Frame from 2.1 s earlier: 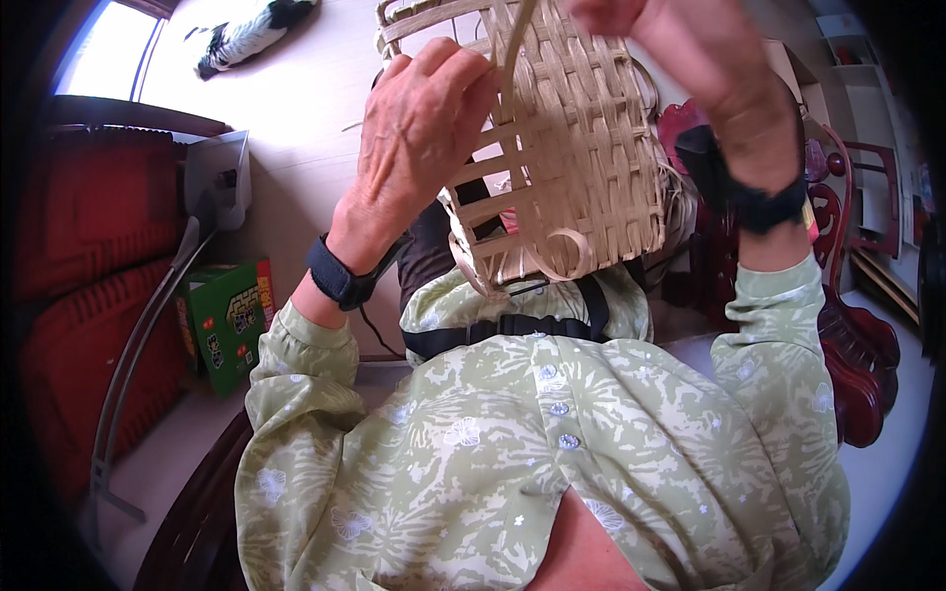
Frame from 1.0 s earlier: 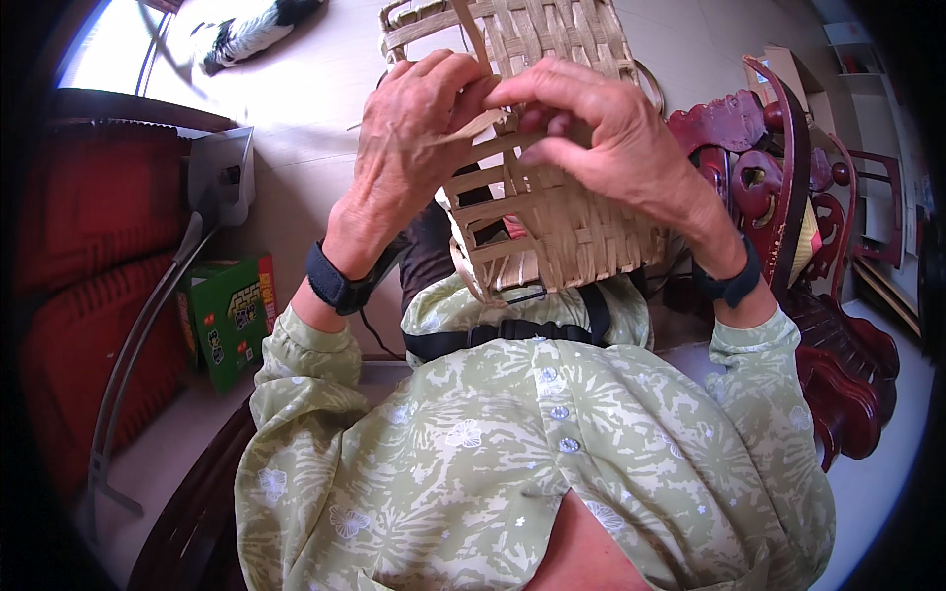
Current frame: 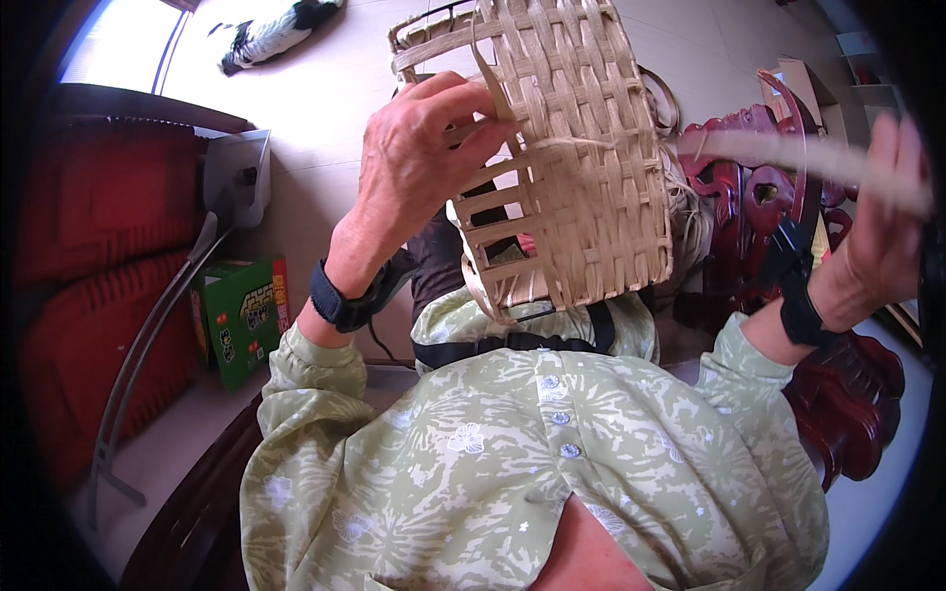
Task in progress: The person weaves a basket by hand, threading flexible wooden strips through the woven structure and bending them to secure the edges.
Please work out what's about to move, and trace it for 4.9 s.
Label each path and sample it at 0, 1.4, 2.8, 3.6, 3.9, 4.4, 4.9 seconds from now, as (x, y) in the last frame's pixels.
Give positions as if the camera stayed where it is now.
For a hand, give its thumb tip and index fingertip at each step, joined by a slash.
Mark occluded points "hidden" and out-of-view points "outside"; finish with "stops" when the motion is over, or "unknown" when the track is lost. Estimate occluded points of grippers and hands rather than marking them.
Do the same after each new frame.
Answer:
woven basket: (553, 163) (539, 177) (544, 174) (543, 171) stops
long flexible weaving strip: (739, 146) (664, 230) (272, 168) (287, 167) (262, 157) (266, 175) (509, 170)
left hand: (506, 130)/(502, 118) (485, 119)/(490, 114) (476, 126)/(468, 96) (474, 122)/(485, 111) (490, 122)/(494, 108) (495, 113)/(487, 104) (459, 77)/(447, 75)

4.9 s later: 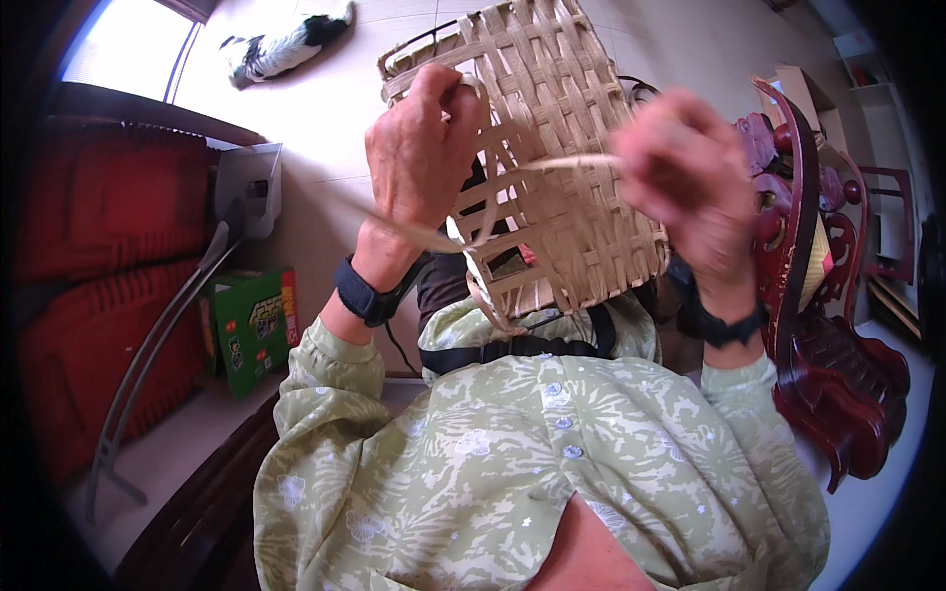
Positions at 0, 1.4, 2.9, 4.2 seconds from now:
long flexible weaving strip: (510, 174) (507, 46) (569, 42) (635, 27)
left hand: (464, 92)/(452, 90) (491, 96)/(478, 118) (469, 96)/(463, 117) (479, 91)/(470, 102)
right hand: (655, 129)/(635, 142) outside unknown

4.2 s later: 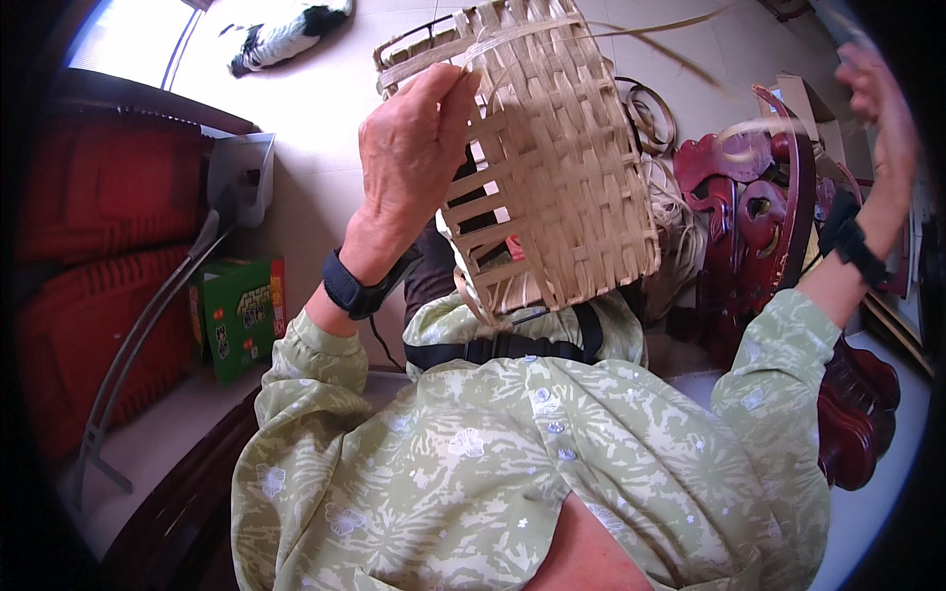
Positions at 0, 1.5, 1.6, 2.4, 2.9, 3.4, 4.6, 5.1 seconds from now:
woven basket: (535, 163) (530, 157) (530, 157) (532, 157) (537, 160) (550, 161) (554, 167) (544, 161)
long flexible weaving strip: (636, 30) (480, 51) (479, 50) (458, 46) (515, 56) (501, 72) (549, 104) (447, 27)
left hand: (474, 86)/(465, 97) (455, 85)/(446, 86) (454, 84)/(446, 83) (458, 71)/(447, 41) (465, 51)/(461, 51) (461, 46)/(449, 34) (444, 52)/(451, 5) (428, 12)/outside

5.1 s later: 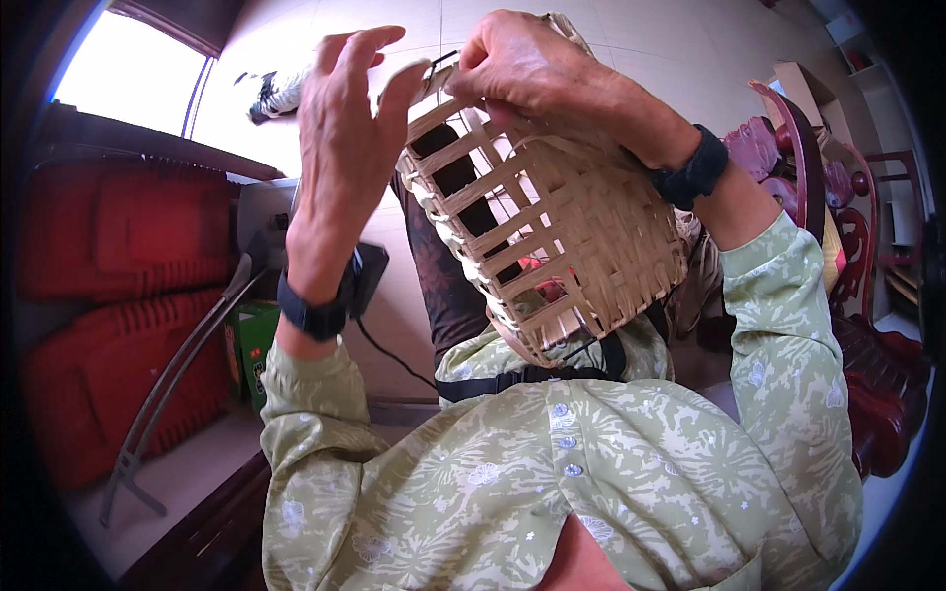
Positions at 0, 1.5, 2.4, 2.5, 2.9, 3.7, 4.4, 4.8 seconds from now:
long flexible weaving strip: (440, 80) (472, 31) (452, 40) (477, 53) (501, 131) (513, 139) (514, 137) (539, 113)
left hand: (420, 68)/(396, 29) (489, 86)/(470, 72) (461, 67)/(445, 68) (462, 67)/(446, 68) (453, 72)/(440, 73) (439, 73)/(433, 81) (434, 58)/(427, 71) (428, 46)/(425, 55)
right hand: (442, 84)/(470, 98) (480, 61)/(473, 79) (482, 72)/(476, 79) (492, 28)/(479, 45) (514, 155)/(538, 139) (526, 144)/(534, 135) (530, 132)/(542, 120) (561, 217)/(571, 211)

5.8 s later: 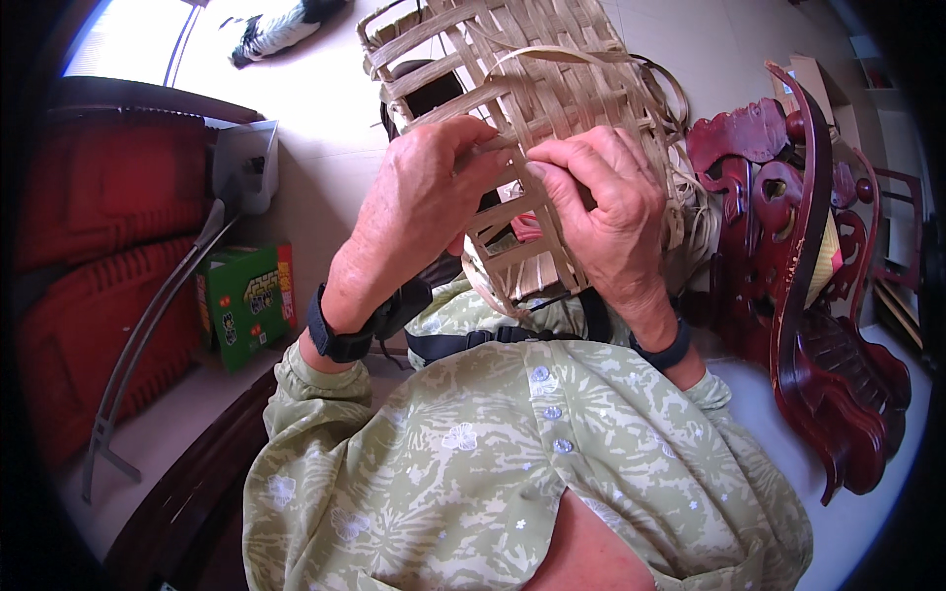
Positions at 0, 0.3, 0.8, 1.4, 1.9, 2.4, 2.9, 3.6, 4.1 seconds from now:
woven basket: (523, 136) (526, 130) (522, 131) (525, 123) (524, 127) (529, 133) (527, 133) (545, 130) (525, 125)
long flexible weaving strip: (541, 52) (541, 52) (541, 52) (541, 52) (541, 52) (536, 209) (550, 188) (611, 217) (646, 108)
left hand: (503, 158)/(491, 157) (495, 167)/(491, 167) (500, 158)/(494, 157) (500, 165)/(491, 174) (496, 156)/(492, 178) (487, 157)/(486, 168) (488, 152)/(486, 151) (502, 159)/(533, 136) outside
right hand: (541, 166)/(549, 155) (518, 185)/(543, 162) (545, 214)/(559, 223) (538, 234)/(554, 223) (502, 212)/(532, 201) (557, 258)/(575, 258) (575, 247)/(600, 253) (694, 250)/(655, 236) (554, 137)/(540, 78)

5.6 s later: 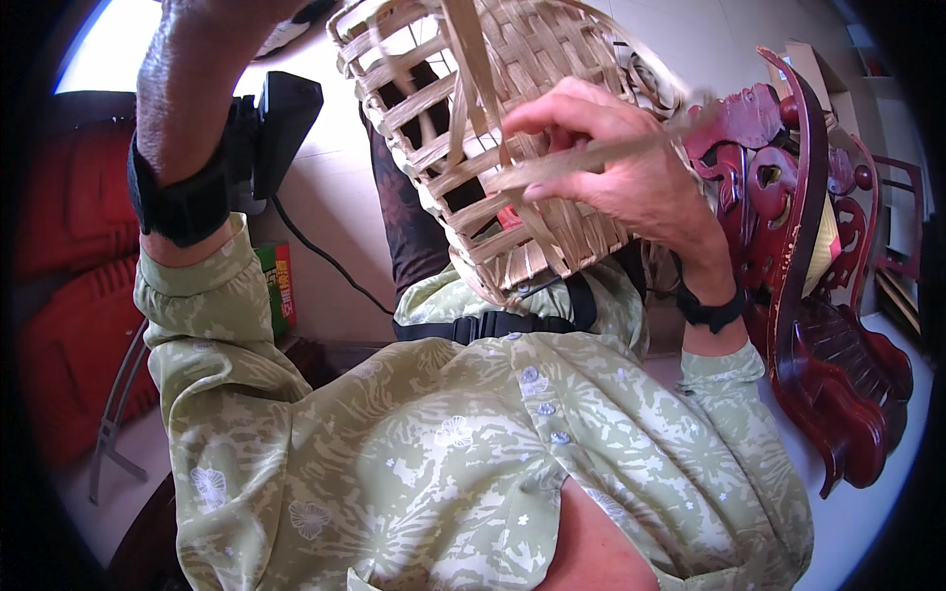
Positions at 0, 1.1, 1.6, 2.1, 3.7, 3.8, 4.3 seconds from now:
woven basket: (508, 130) (512, 133) (514, 122) (514, 122) (527, 134) (535, 137) (519, 139)
long flexible weaving strip: (576, 157) (594, 130) (579, 146) (580, 119) (603, 102) (595, 142) (553, 119)
left hand: outside (464, 157)/(446, 136) unknown
right hand: (533, 175)/(514, 130) (552, 40)/(542, 48) (620, 83)/(589, 86) (636, 96)/(608, 92) unknown

